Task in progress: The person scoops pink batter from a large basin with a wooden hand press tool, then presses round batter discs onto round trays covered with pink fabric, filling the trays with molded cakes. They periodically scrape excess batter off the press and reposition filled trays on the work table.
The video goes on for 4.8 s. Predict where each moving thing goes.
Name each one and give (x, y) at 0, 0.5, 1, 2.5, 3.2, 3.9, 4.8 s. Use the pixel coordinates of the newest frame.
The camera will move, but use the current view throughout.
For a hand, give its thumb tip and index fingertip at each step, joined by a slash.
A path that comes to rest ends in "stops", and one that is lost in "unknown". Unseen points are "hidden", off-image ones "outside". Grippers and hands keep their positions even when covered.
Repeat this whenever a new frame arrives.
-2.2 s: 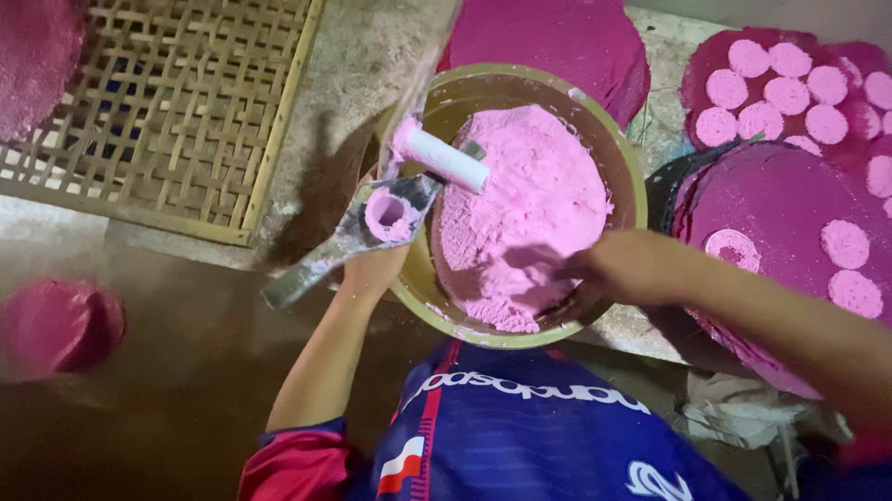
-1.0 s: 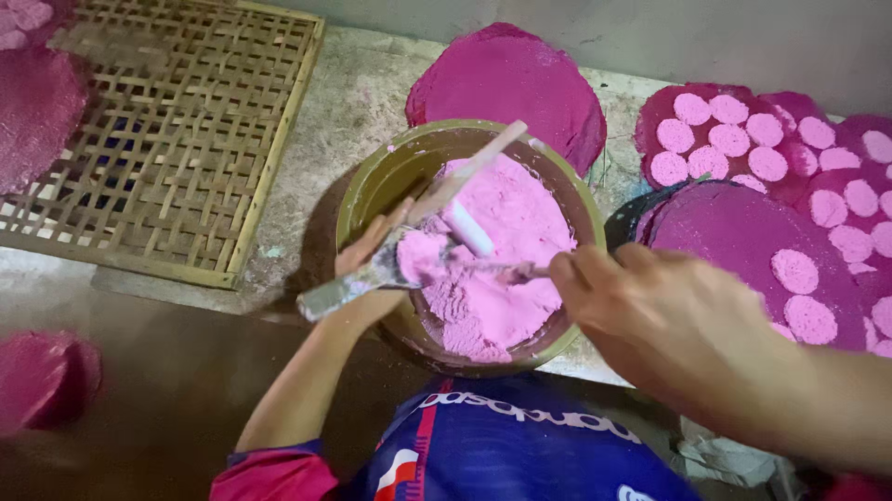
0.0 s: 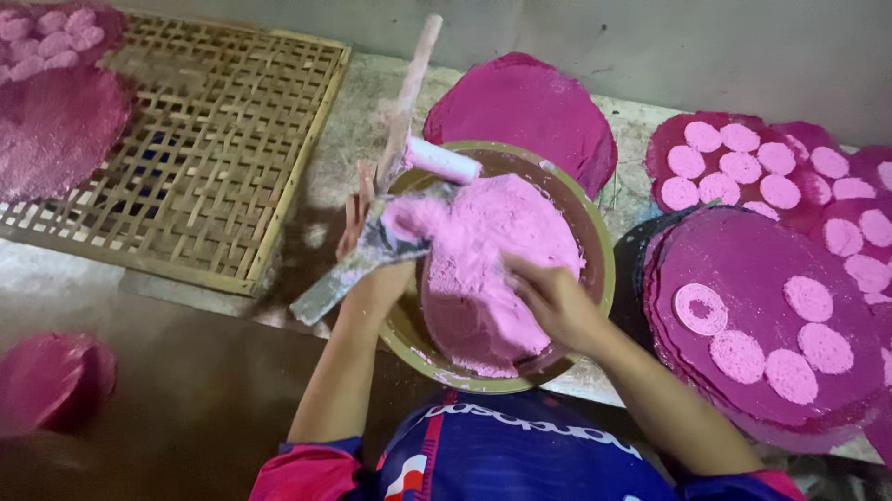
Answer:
hinged hand press with brass barrel: (399, 223) (346, 188) (666, 349) (775, 289) (787, 294) outside outside
small batter spatula: (499, 271) (473, 319) (459, 340) stops
thin white ring mold: (700, 308) (700, 308) (700, 308) (700, 308) (700, 308) (710, 308) (799, 317)
left hand: (422, 226)/(394, 198) (390, 213)/(389, 199) (658, 391)/(655, 344) (687, 199)/(704, 205) (687, 258)/(679, 252) (701, 340)/(717, 268) (817, 306)/(801, 260)
right hand: (503, 285)/(497, 259) (507, 329)/(485, 306) (843, 388)/outside (809, 317)/(790, 360) (833, 329)/(788, 350) outside/(878, 400) outside

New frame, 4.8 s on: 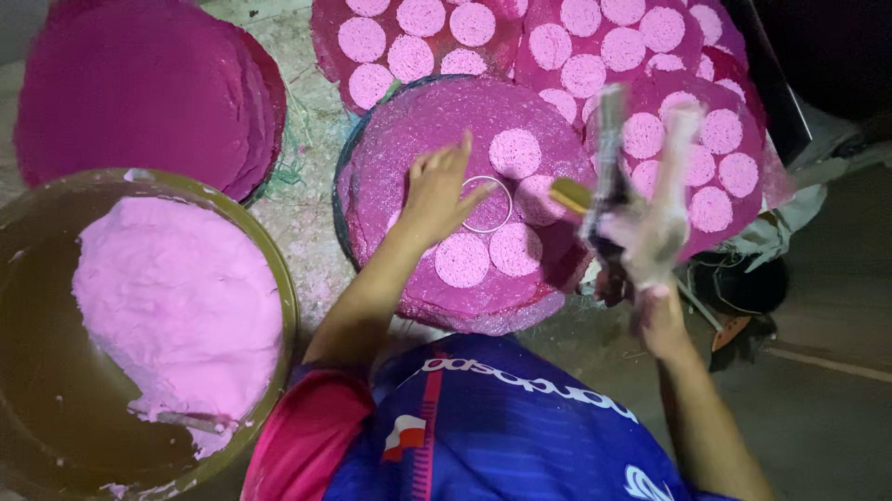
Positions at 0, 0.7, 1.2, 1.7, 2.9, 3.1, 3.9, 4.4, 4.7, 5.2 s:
hinged hand press with brass barrel: (630, 234) (492, 177) (495, 159) (509, 155) (699, 230) (668, 229) outside outside outside (2, 456)
small batter spatula: (187, 420) (187, 420) (187, 420) (187, 420) (187, 420) (187, 420) (187, 420) (162, 416) (147, 414) (186, 426)
thin white ring mold: (484, 203) (482, 203) (480, 203) (480, 203) (465, 179) (400, 161) stops
left hand: (495, 182)/(475, 129) (372, 112)/(396, 120) (380, 76)/(401, 90) (396, 79)/(417, 92) (471, 222)/(458, 140) (447, 211)/(412, 108) (393, 491)/(409, 466) outside/(184, 481) (40, 438)/(31, 435) (45, 429)/(9, 424)
right hand: (666, 291)/(607, 266) (528, 191)/(554, 244) (523, 182)/(547, 216) (539, 174)/(561, 211) (729, 287)/(665, 269) (679, 288)/(633, 286) outside/(545, 488) (130, 421)/(40, 450) (192, 415)/(187, 400) (226, 384)/(232, 355)

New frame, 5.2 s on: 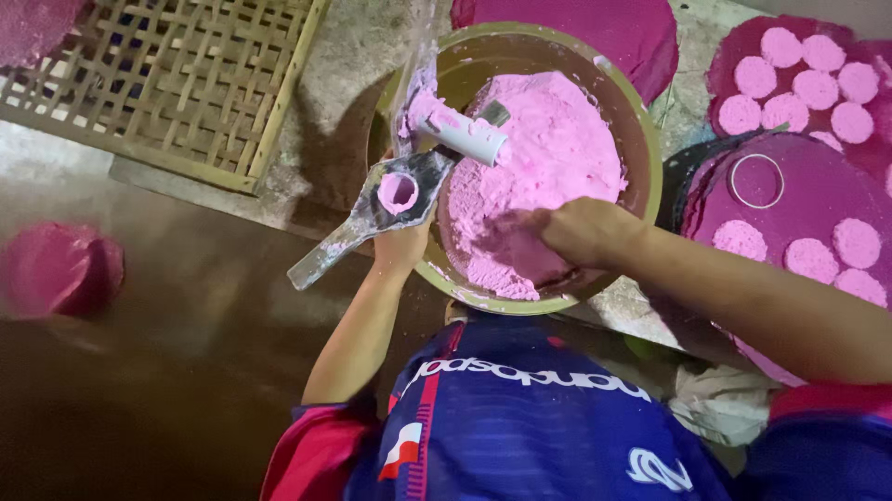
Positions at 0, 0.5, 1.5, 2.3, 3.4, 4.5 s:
hinged hand press with brass barrel: (399, 189) (410, 177) (479, 210) (471, 205) (391, 78) outside
small batter spatula: (521, 264) (605, 303) (549, 206) hidden (508, 231) hidden
left hand: (435, 192)/(423, 171) (447, 174)/(432, 156) (488, 203)/(486, 173) (479, 206)/(477, 175) (429, 99)/(419, 80) (888, 365)/(891, 326)
right hand: (546, 255)/(558, 237) (631, 309)/(603, 294) (604, 249)/(607, 235) (551, 231)/(539, 213) (523, 253)/(513, 222) outside

